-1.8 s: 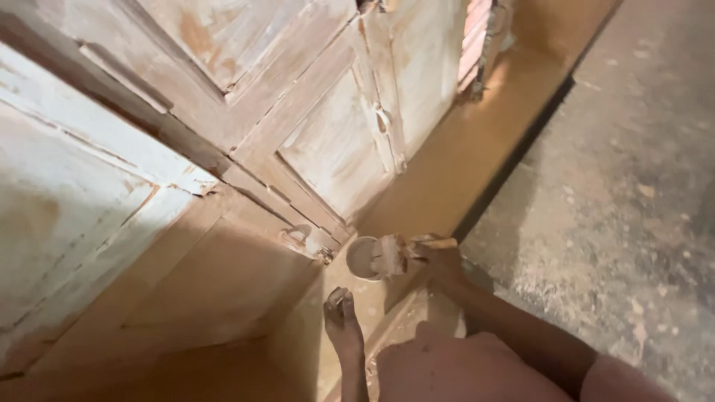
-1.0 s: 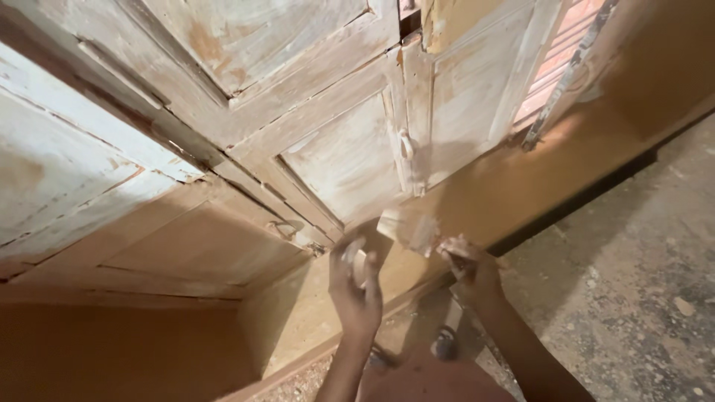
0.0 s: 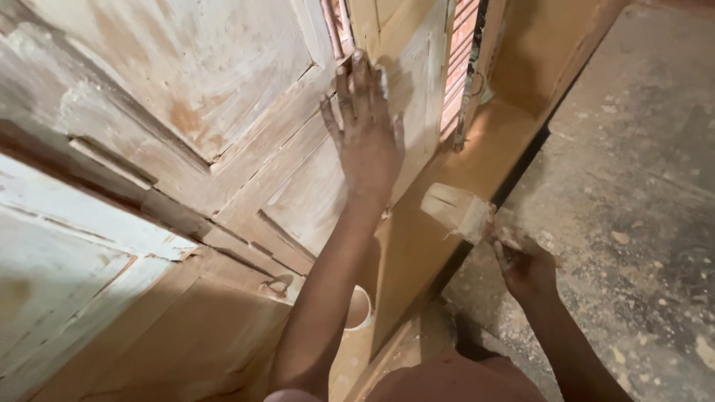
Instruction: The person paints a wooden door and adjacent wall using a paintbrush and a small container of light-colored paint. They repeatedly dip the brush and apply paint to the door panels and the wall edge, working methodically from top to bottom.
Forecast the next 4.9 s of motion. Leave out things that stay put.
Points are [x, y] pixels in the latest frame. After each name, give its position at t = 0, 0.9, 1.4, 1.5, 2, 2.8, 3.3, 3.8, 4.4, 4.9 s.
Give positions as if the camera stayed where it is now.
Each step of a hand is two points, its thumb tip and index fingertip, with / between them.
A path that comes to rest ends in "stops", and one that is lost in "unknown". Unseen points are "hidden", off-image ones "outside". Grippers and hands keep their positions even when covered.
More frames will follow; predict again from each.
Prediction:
wide paintbrush with wooden handle: [485, 224] [472, 139] [471, 90] [446, 110] [441, 108] [416, 129] [456, 122] [447, 137] [434, 125] [478, 67]
left hand: [396, 113]/[375, 65] [371, 140]/[353, 115] [370, 166]/[349, 153] [366, 168]/[345, 157] [367, 179]/[345, 169] [377, 178]/[350, 170] [391, 174]/[375, 164] [400, 170]/[383, 160] [409, 158]/[394, 147] [411, 156]/[393, 146]
right hand: [521, 237]/[513, 226] [519, 142]/[521, 131] [480, 109]/[479, 101] [454, 123]/[453, 115] [454, 139]/[451, 130] [446, 151]/[440, 148] [459, 141]/[496, 116] [457, 155]/[472, 124] [440, 142]/[454, 108] [477, 83]/[495, 49]

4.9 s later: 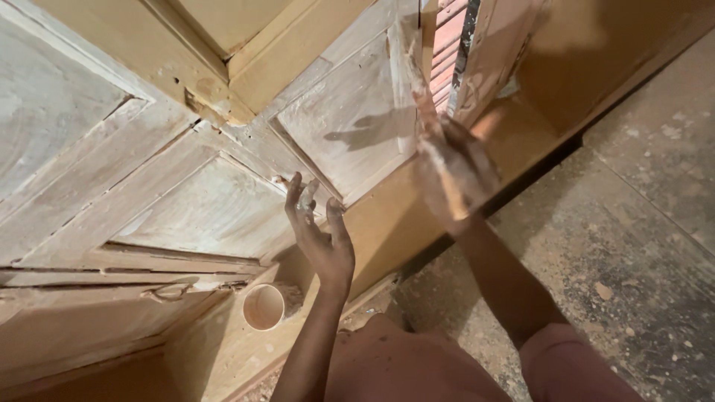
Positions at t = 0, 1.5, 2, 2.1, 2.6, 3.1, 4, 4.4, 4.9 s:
wide paintbrush with wooden handle: [429, 125] [387, 199] [423, 171] [385, 190] [437, 141] [418, 159] [417, 182] [384, 218] [374, 221]
left hand: [333, 199]/[316, 181] [331, 204]/[315, 186] [334, 208]/[319, 190] [337, 208]/[322, 189] [340, 208]/[322, 189] [349, 213]/[334, 194] [344, 220]/[327, 203] [305, 252]/[290, 237] [297, 262]/[271, 245]
right hand: [425, 143]/[453, 112] [399, 227]/[388, 213] [401, 189]/[399, 177] [383, 210]/[378, 201] [437, 163]/[436, 152] [423, 176]/[419, 164] [419, 194]/[421, 183] [393, 238]/[394, 226] [383, 241]/[387, 226]

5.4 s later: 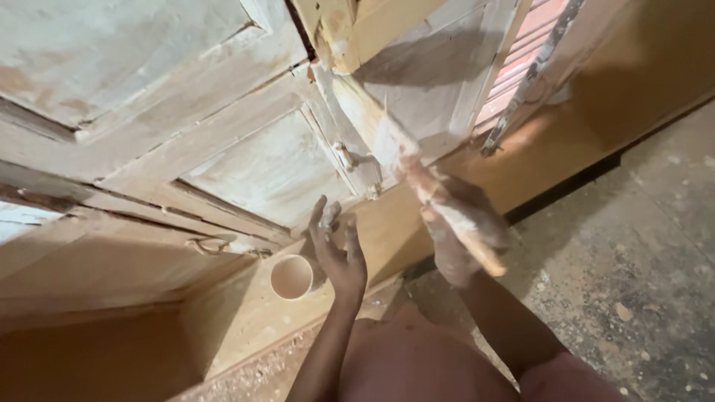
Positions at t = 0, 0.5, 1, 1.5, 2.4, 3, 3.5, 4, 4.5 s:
wide paintbrush with wooden handle: [411, 170] [371, 197] [346, 219] [385, 172] [395, 203] [401, 264] [310, 300] [294, 297] [295, 277]
left hand: [349, 219]/[327, 200] [310, 229]/[294, 208] [295, 247]/[277, 222] [325, 229]/[305, 208] [355, 227]/[332, 208] [316, 310]/[308, 302] [260, 364]/[260, 354] [266, 350]/[271, 349] [290, 300]/[294, 318]
right hand: [432, 206]/[441, 190] [373, 220]/[373, 209] [346, 236]/[343, 226] [385, 199]/[380, 188] [410, 227]/[397, 219] [415, 263]/[414, 253] [308, 298]/[312, 291] [285, 301]/[296, 291] [292, 285]/[291, 268]

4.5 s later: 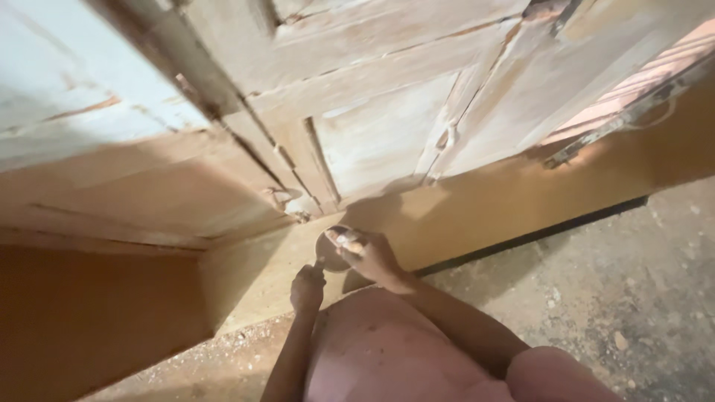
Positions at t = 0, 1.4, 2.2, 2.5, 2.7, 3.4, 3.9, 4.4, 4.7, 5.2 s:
wide paintbrush with wooden handle: [342, 239] [247, 294] [295, 310] [308, 284] [315, 277] [305, 294] [175, 319] outside outside hidden
small white paint container: [334, 251] [254, 291] [271, 287] [277, 287] [273, 287] [243, 325] stops
left hand: [321, 259]/[320, 278] [250, 296]/[253, 303] [258, 296]/[263, 312] [260, 298]/[268, 312] [257, 298]/[265, 311] [230, 326]/[233, 338] outside outside outside outside
right hand: [338, 247]/[339, 229] [236, 303]/[236, 288] [311, 331]/[292, 327] [316, 294]/[312, 283] [325, 271]/[326, 264] [328, 291]/[328, 282] [220, 334]/[213, 317] outside outside outside

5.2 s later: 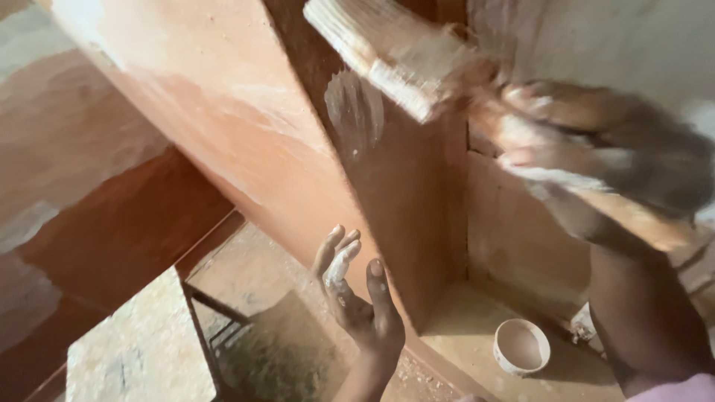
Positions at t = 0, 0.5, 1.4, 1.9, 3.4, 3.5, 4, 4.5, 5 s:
wide paintbrush with wooden handle: [483, 109] [496, 216] [520, 141] [522, 173] [473, 226] [492, 243] [453, 186] [474, 177] [499, 226]
left hand: [372, 260]/[357, 243] [381, 269]/[368, 246] [412, 236]/[397, 217] [416, 230]/[400, 210] [379, 253]/[361, 236] [375, 252]/[358, 236] [371, 258]/[353, 242] [385, 259]/[369, 242] [391, 256]/[375, 239]
right hand: [511, 175]/[507, 152] [508, 218]/[502, 196] [565, 195]/[554, 164] [525, 201]/[510, 180] [494, 254]/[487, 242] [508, 261]/[501, 249] [490, 225]/[481, 213] [517, 214]/[512, 201] [515, 241]/[511, 228]

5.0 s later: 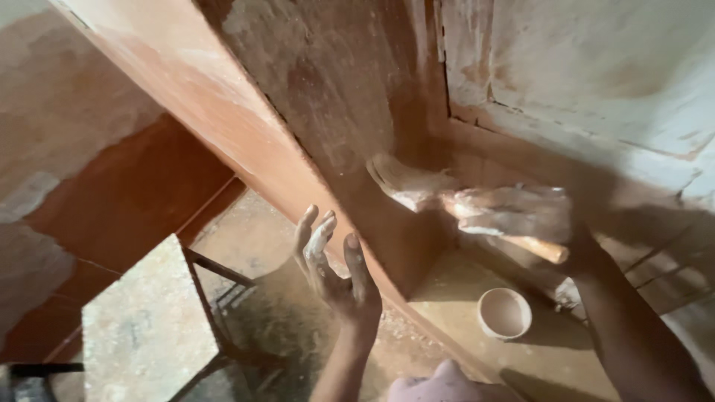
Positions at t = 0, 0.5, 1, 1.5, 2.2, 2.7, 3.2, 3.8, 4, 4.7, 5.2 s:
wide paintbrush with wooden handle: [456, 205] [472, 102] [473, 123] [467, 168] [432, 227] [431, 157] [428, 214] [438, 240] [434, 194] [455, 195] [449, 204]
left hand: [352, 235]/[336, 219] [386, 229]/[374, 213] [388, 228]/[375, 212] [377, 233]/[363, 219] [354, 242]/[338, 232] [348, 245]/[332, 232] [343, 254]/[329, 240] [348, 263]/[335, 246] [358, 266]/[349, 249] [383, 247]/[369, 233] [393, 255]/[380, 240]
right hand: [471, 220]/[466, 207] [493, 134]/[509, 109] [500, 168]/[493, 153] [473, 208]/[465, 196] [461, 241]/[454, 232] [477, 211]/[472, 198] [456, 234]/[448, 223] [452, 267]/[442, 257] [452, 233]/[449, 215] [468, 212]/[465, 197] [448, 223]/[448, 211]

